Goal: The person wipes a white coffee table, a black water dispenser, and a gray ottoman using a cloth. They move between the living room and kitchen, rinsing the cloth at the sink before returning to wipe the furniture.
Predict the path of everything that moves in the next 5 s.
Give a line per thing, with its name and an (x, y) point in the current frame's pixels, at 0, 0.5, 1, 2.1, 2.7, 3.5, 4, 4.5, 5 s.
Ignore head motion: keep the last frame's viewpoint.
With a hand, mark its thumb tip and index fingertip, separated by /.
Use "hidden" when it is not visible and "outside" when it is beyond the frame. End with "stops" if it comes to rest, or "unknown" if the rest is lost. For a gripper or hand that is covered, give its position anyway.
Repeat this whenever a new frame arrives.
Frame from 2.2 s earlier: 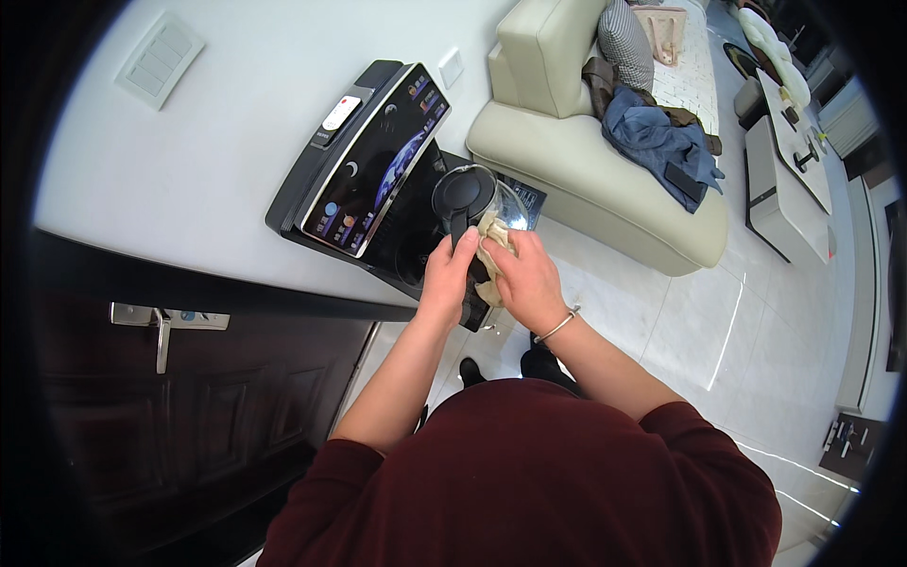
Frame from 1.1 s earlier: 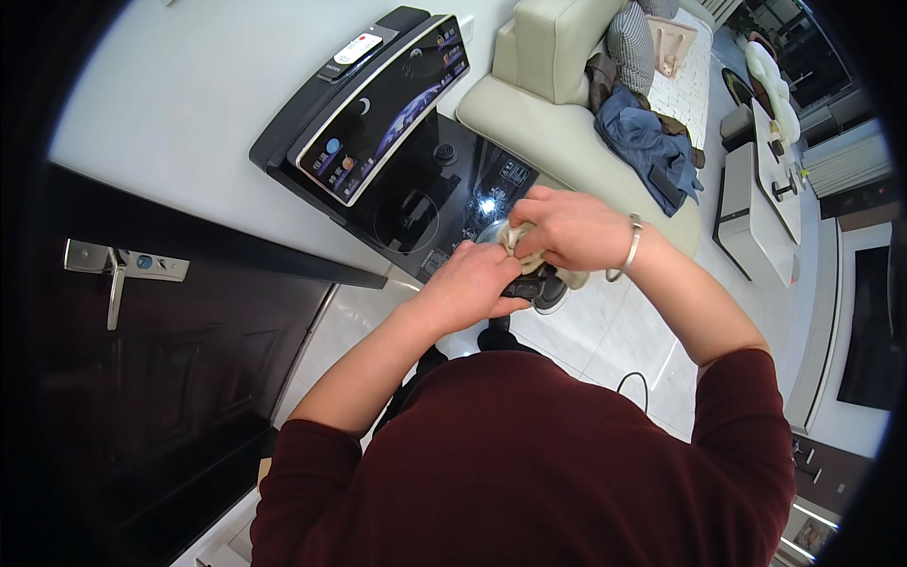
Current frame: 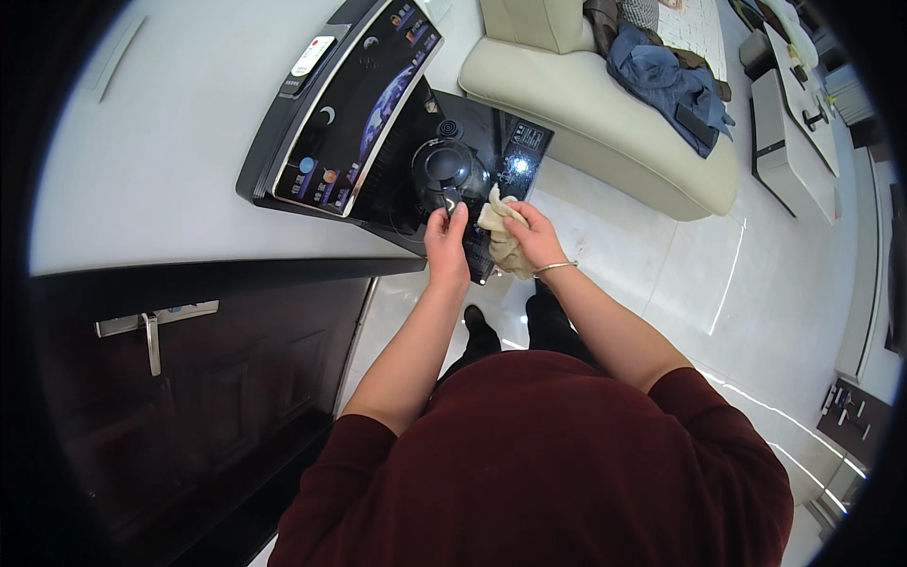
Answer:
glass kettle with black lid and handle: (449, 173) (454, 175) (460, 183) (446, 174) (453, 183) (449, 179) (407, 267) (379, 297) (365, 324)
beige cleaning cloth: (502, 234) (472, 231) (474, 265) (482, 187) (483, 158) (508, 131) (463, 123) (425, 199) (453, 156)
left hand: (457, 205)/(462, 211) (446, 173)/(438, 150) (434, 164)/(434, 152) (440, 178)/(430, 153) (442, 181)/(430, 157) (460, 215)/(455, 220) (423, 317)/(421, 310) (397, 351)/(395, 342) (389, 374)/(386, 366)
right hand: (503, 219)/(499, 209) (474, 222)/(460, 213) (449, 231)/(437, 226) (472, 213)/(478, 173) (472, 170)/(470, 157) (502, 163)/(494, 134) (439, 106)/(444, 87) (411, 222)/(402, 211) (421, 145)/(419, 125)

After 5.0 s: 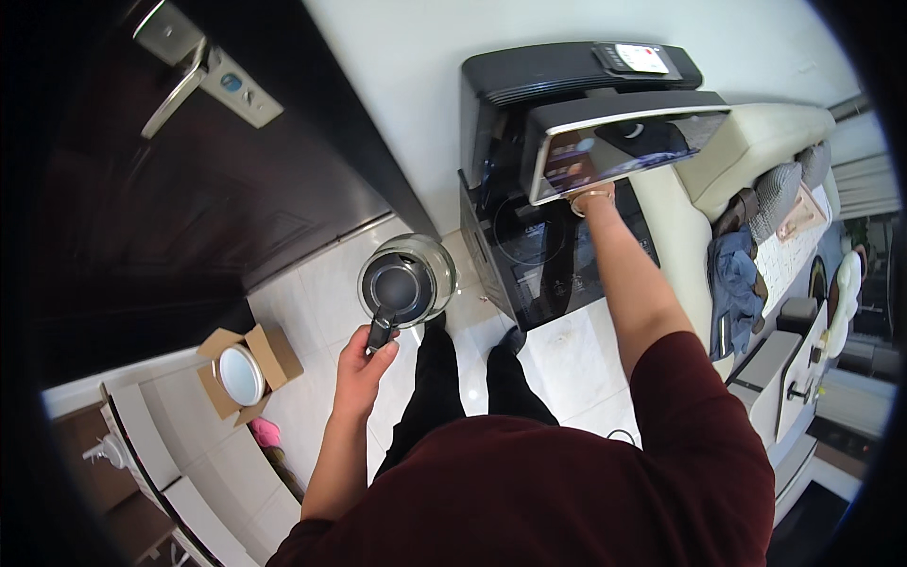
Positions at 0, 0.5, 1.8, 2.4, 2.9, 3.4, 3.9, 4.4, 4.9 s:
glass kettle with black lid and handle: (405, 281) (363, 288) (424, 281) (485, 262) (521, 227) (539, 222) (536, 220) (543, 223) (543, 223)
beige cleaning cloth: (577, 207) (497, 257) (590, 267) (632, 248) (585, 246) (587, 317) (619, 321) (635, 202) (605, 189)
left hand: (393, 346)/(391, 333) (366, 346)/(365, 336) (393, 336)/(393, 323) (451, 315)/(450, 304) (494, 275)/(490, 266) (517, 258)/(509, 254) (522, 254)/(507, 251) (494, 312)/(481, 299) (574, 348)/(563, 344)
right hand: (564, 175)/(575, 158) (506, 274)/(500, 242) (555, 264)/(557, 237) (614, 260)/(618, 237) (545, 276)/(527, 262) (595, 335)/(588, 329) (627, 323)/(623, 304) (637, 197)/(634, 174) (603, 176)/(595, 169)

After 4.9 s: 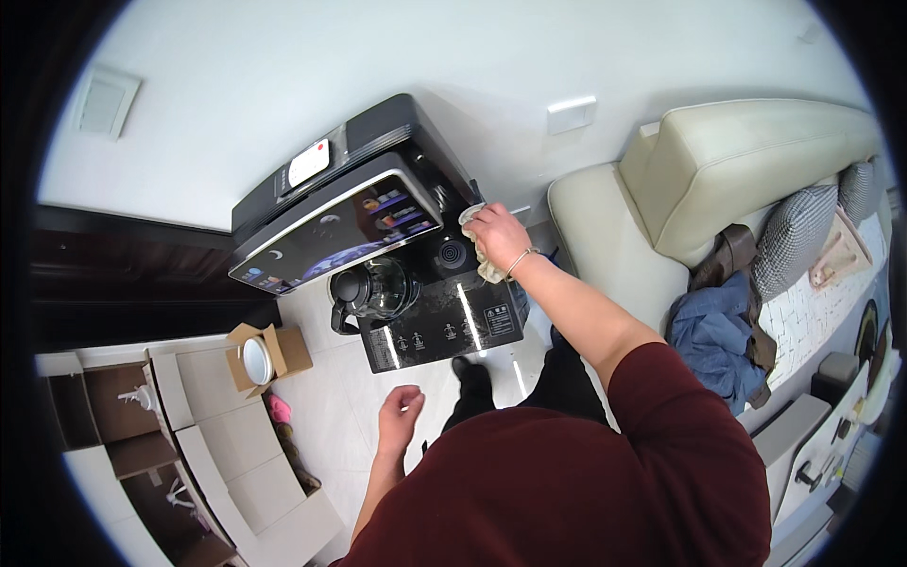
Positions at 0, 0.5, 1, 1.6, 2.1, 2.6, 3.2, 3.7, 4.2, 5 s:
beige cleaning cloth: (482, 244) (492, 230) (439, 144) (525, 256) (543, 325) (429, 334) (534, 298) (400, 393) (417, 314) (457, 321)
left hand: (419, 396)/(415, 390) (465, 400)/(456, 393) (462, 400)/(453, 393) (460, 439)/(452, 431) (418, 478)/(414, 470) (424, 501)/(423, 496) (448, 499)/(447, 494) (427, 488)/(425, 483) (410, 479)/(409, 474) (466, 454)/(464, 450)
right hand: (479, 230)/(469, 223) (494, 219)/(485, 203) (443, 122)/(428, 94) (500, 231)/(504, 213) (554, 292)/(549, 285) (442, 319)/(435, 313) (541, 282)/(531, 276) (394, 385)/(383, 375) (419, 319)/(422, 307) (458, 320)/(460, 315)

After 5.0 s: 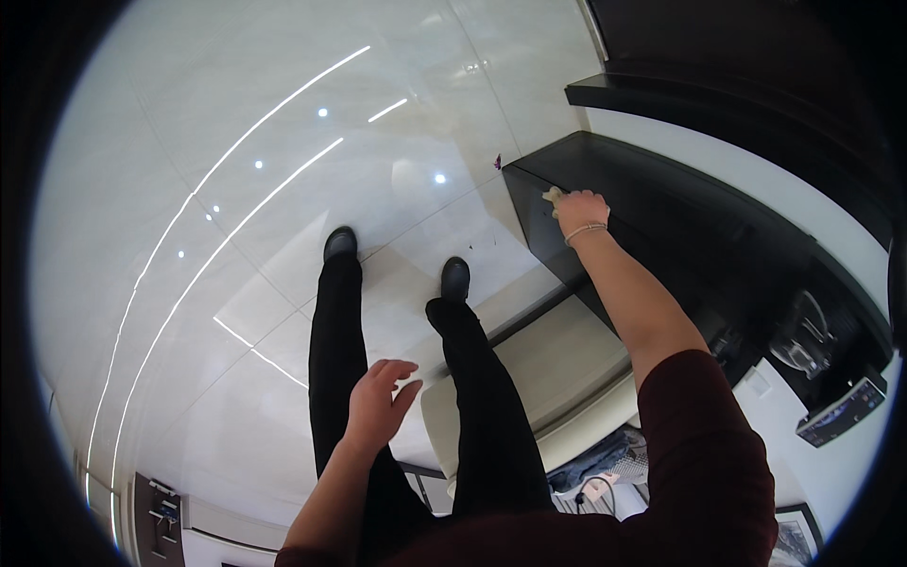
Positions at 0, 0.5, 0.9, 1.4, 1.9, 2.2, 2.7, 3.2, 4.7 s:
beige cleaning cloth: (556, 200) (508, 177) (539, 296) (595, 319) (572, 264) (608, 312) (615, 297) (518, 175) (638, 282)
left hand: (417, 384)/(411, 370) (429, 385)/(426, 358) (424, 356)/(422, 341) (602, 209)/(612, 177) (624, 240)/(645, 213) (616, 239)/(640, 210) (616, 237)/(633, 200) (614, 240)/(628, 197) (702, 268)/(710, 205)
right hand: (563, 206)/(568, 206) (513, 190)/(514, 180) (549, 293)/(553, 285) (607, 337)/(609, 326) (568, 255)/(576, 269) (607, 288)/(618, 304) (612, 280)/(622, 284) (531, 185)/(531, 180) (628, 285)/(637, 277)

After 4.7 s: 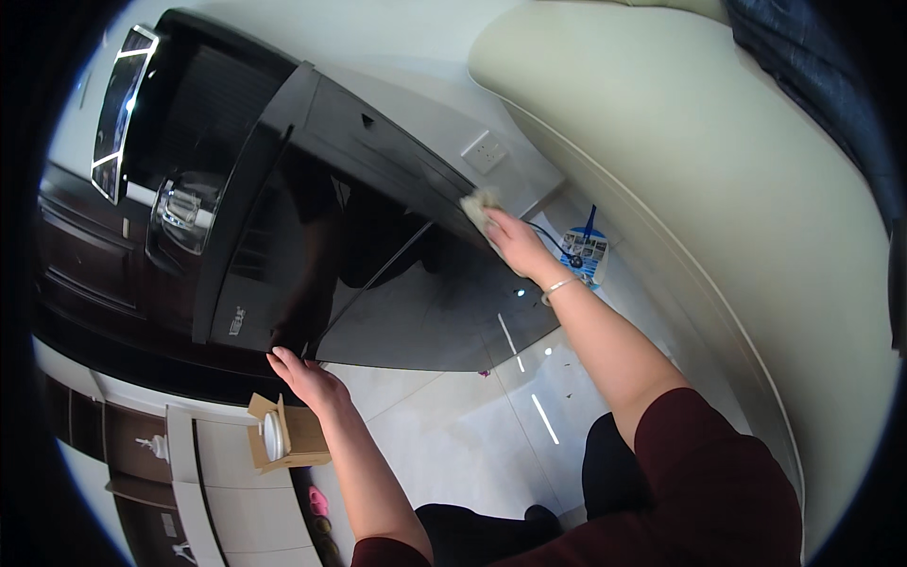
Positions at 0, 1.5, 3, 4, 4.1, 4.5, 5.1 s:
beige cleaning cloth: (482, 210) (513, 244) (448, 358) (394, 525) (414, 530) (629, 315) (605, 295)
black water dispenser cabinet door: (439, 309) (448, 318) (450, 381) (408, 395) (412, 402) (446, 416) (463, 305)
left hand: (273, 348)/(272, 349) (280, 349)/(269, 356) (431, 405)/(325, 391) (407, 499)/(401, 457) (418, 501)/(391, 462) (474, 469)/(399, 436) (448, 285)/(421, 243)
right hand: (487, 227)/(483, 211) (513, 244)/(507, 236) (485, 380)/(450, 370) (439, 535)/(411, 535) (457, 535)/(429, 534) (617, 291)/(612, 290) (599, 267)/(595, 266)

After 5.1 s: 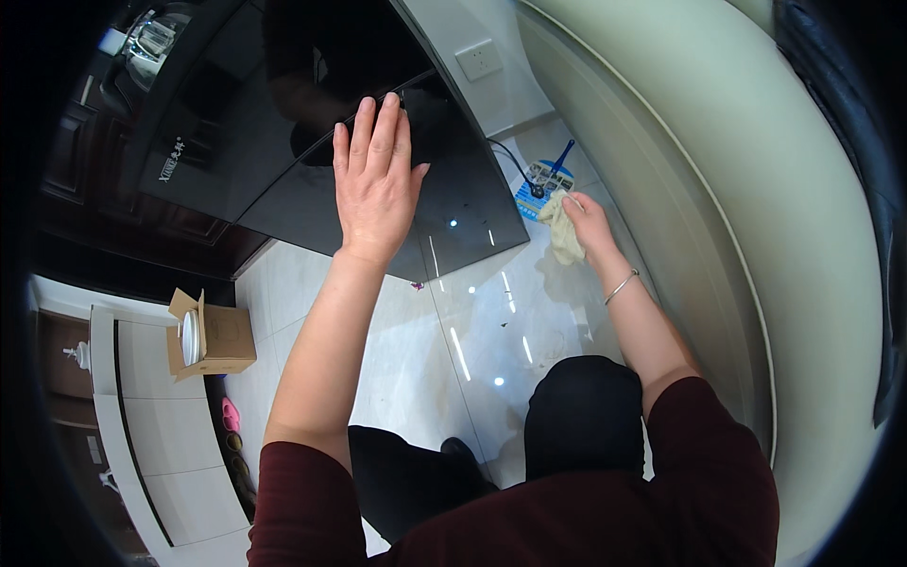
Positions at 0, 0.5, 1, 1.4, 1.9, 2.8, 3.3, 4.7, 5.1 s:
beige cleaning cloth: (563, 228) (531, 230) (550, 239) (421, 309) outside hidden hidden hidden hidden
black water dispenser cabinet door: (418, 198) (384, 217) (384, 217) (384, 217) (384, 217) hidden hidden hidden hidden
left hand: (415, 165)/(404, 107) (423, 190)/(409, 136) (480, 379)/(483, 343) (383, 440)/(384, 410) unknown
right hand: (564, 199)/(559, 198) (514, 215)/(518, 203) (537, 217)/(541, 210) (403, 286)/(411, 288) unknown

